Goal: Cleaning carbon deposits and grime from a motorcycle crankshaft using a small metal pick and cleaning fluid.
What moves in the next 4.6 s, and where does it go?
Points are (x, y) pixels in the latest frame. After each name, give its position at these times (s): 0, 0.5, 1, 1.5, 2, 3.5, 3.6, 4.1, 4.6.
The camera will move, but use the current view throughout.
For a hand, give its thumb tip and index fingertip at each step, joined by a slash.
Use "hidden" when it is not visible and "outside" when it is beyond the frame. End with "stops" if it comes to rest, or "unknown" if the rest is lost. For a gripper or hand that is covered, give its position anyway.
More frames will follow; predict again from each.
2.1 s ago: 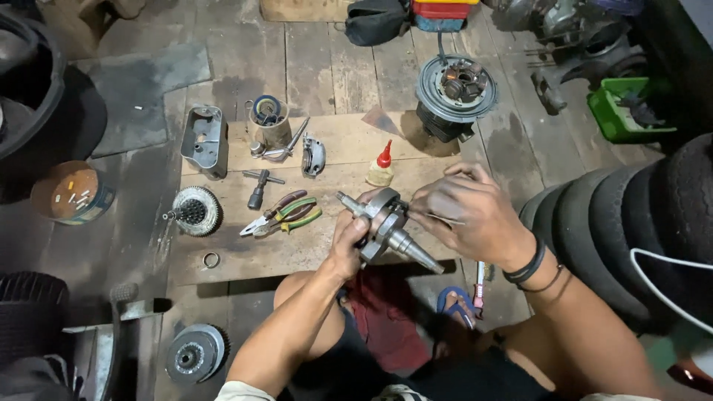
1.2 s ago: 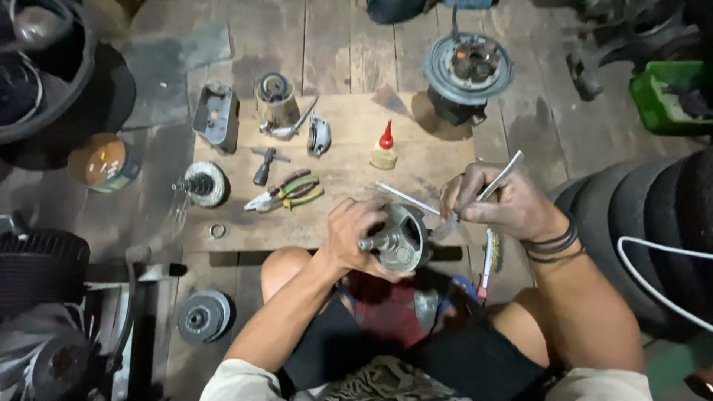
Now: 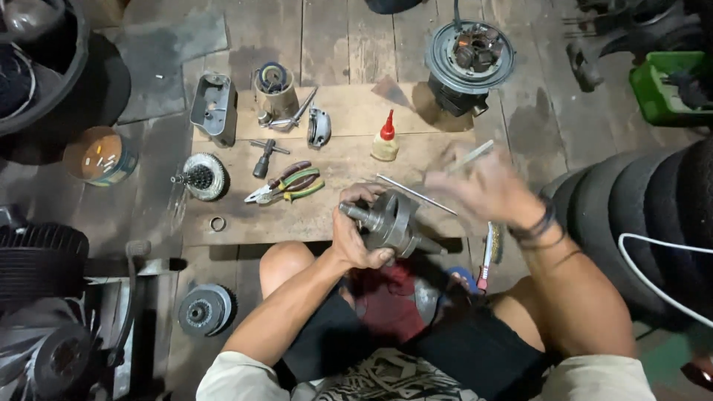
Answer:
steel crankshaft with connecting rod: (389, 224) (385, 217) (382, 209) (379, 205) (376, 203) (369, 193) (369, 192) (367, 192) (377, 202)
small thin pale-handled cleaning brush: (457, 164) (450, 179) (454, 152) (454, 154) (438, 163) (434, 167) (439, 160) (441, 164) (433, 171)
left hand: (396, 254)/(372, 199) (391, 242)/(366, 194) (387, 228)/(363, 186) (385, 220)/(358, 184) (381, 217)/(356, 184) (349, 193)/(353, 171) (345, 191)/(350, 172) (354, 195)/(352, 171) (377, 220)/(357, 182)
right hand: (422, 181)/(440, 178) (431, 187)/(440, 188) (433, 161)/(454, 167) (423, 171)/(435, 171) (411, 174)/(418, 170) (406, 171)/(415, 170) (415, 161)/(421, 160) (407, 172)/(420, 174) (410, 168)/(430, 180)

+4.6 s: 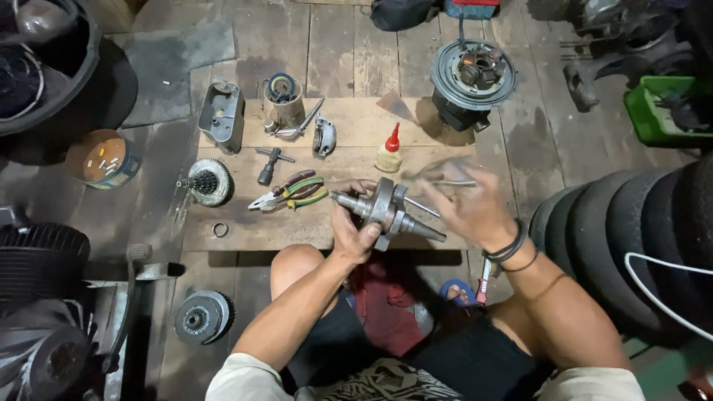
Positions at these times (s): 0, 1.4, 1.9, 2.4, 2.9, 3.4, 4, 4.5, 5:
steel crankshaft with connecting rod: (383, 211) (372, 186) (354, 168) (361, 157) (364, 163) (358, 164) (358, 170) (370, 178) (370, 177)
small thin pale-handled cleaning brush: (439, 182) (463, 148) (464, 162) (388, 188) (393, 200) (394, 199) (450, 172) (427, 188) (431, 185)
left hand: (383, 229)/(363, 191) (332, 166)/(369, 172) (309, 151)/(350, 154) (314, 140)/(358, 135) (315, 148)/(350, 145) (311, 148)/(345, 146) (316, 150)/(377, 153) (329, 152)/(395, 148) (340, 148)/(393, 152)
right hand: (416, 179)/(436, 190) (453, 145)/(455, 138) (450, 150)/(443, 148) (371, 178)/(375, 176) (381, 197)/(381, 195) (391, 196)/(394, 197) (429, 166)/(429, 161) (414, 189)/(411, 184) (414, 187)/(413, 184)

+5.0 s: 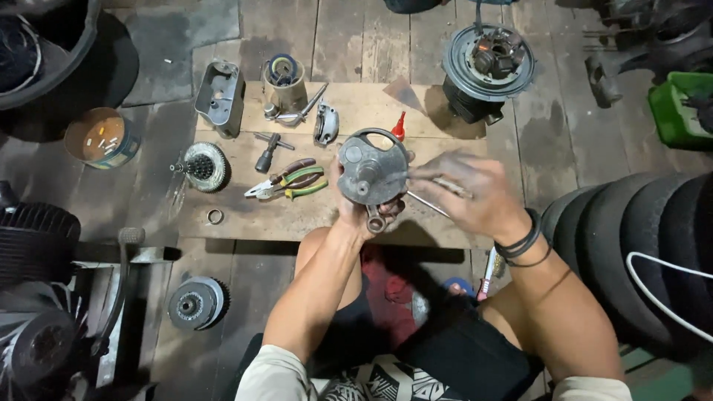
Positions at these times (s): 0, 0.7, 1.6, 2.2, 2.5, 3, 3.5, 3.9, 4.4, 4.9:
steel crankshaft with connecting rod: (372, 168) (386, 183) (387, 174) (376, 165) (381, 162) (393, 180) (385, 179) (376, 166) (367, 163) (370, 161)
small thin pale-handled cleaning brush: (435, 180) (461, 199) (452, 173) (451, 166) (445, 169) (446, 172) (461, 168) (450, 163) (433, 171) (432, 182)
left hand: (342, 137)/(397, 143) (350, 146)/(379, 166) (349, 147)/(401, 165) (345, 144)/(408, 154) (346, 144)/(399, 163) (355, 138)/(399, 157) (343, 148)/(382, 161) (328, 139)/(381, 156) (319, 136)/(403, 147) (319, 132)/(383, 149)
right hand: (416, 181)/(416, 178) (447, 211)/(442, 211) (429, 176)/(423, 173) (429, 162)/(429, 162) (424, 175)/(424, 169) (434, 170)/(433, 173) (446, 169)/(447, 174) (428, 165)/(428, 167) (415, 163)/(417, 156) (415, 176)/(418, 175)

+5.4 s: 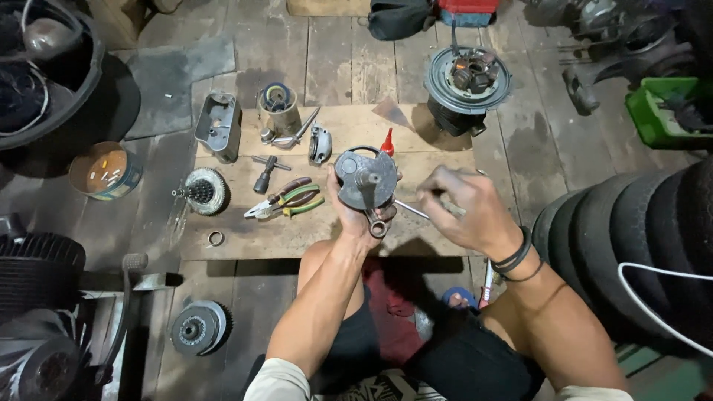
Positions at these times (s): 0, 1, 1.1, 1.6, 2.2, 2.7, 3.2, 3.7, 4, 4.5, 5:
small thin pale-handled cleaning brush: (439, 198) (431, 190) (426, 201) (431, 190) (424, 198) (425, 207) (426, 198) (398, 236) (432, 213) (446, 210) (455, 189)
left hand: (319, 157)/(381, 172) (326, 149)/(375, 170) (325, 153)/(369, 169) (318, 153)/(389, 170) (320, 161)/(379, 171) (328, 162)/(392, 177) (324, 158)/(377, 176) (333, 159)/(365, 166) (331, 159)/(372, 169) (334, 161)/(376, 173) (332, 156)/(376, 172)
right hand: (419, 194)/(424, 197) (418, 188)/(420, 184) (418, 199)/(422, 197) (419, 185)/(415, 182) (402, 191)/(413, 194) (402, 203)/(413, 203) (416, 195)/(417, 194) (387, 225)/(394, 225) (418, 205)/(419, 203) (422, 210)/(423, 203) (426, 188)/(434, 181)

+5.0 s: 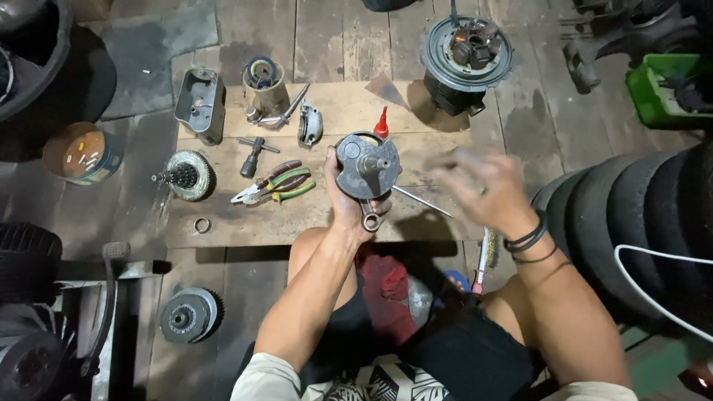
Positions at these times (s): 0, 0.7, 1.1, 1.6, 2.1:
small thin pale-handled cleaning brush: (457, 175) (461, 158) (463, 185) (460, 173) (456, 159)
right hand: (426, 174)/(435, 165) (445, 158)/(448, 154) (435, 185)/(441, 179) (432, 171)/(437, 165) (443, 158)/(445, 156)

